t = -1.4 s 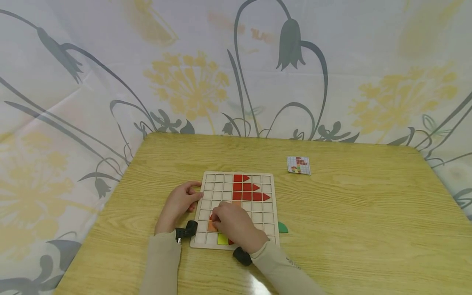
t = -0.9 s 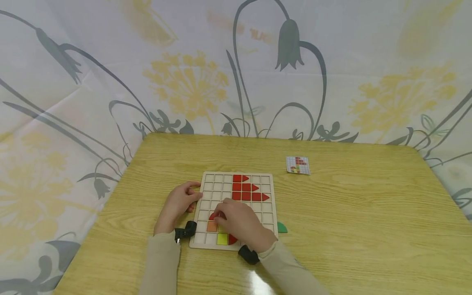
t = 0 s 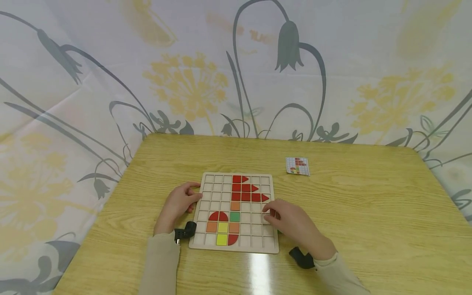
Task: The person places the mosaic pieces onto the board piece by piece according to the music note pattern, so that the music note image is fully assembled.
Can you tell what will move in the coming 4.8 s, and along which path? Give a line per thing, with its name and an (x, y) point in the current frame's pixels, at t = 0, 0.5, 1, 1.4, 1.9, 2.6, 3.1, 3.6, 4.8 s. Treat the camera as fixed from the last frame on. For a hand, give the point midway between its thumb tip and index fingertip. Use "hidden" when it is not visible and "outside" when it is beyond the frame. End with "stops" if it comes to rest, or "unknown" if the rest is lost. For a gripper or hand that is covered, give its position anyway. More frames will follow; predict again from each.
green quarter-circle mosaic piece: (281, 229) (281, 229) (280, 229) (281, 229) (282, 221) (262, 217) (222, 227) hidden (208, 234)
right hand: (265, 215) (281, 219) (279, 228) (281, 231) (283, 221) (263, 219) (226, 228) (212, 237) (208, 236)

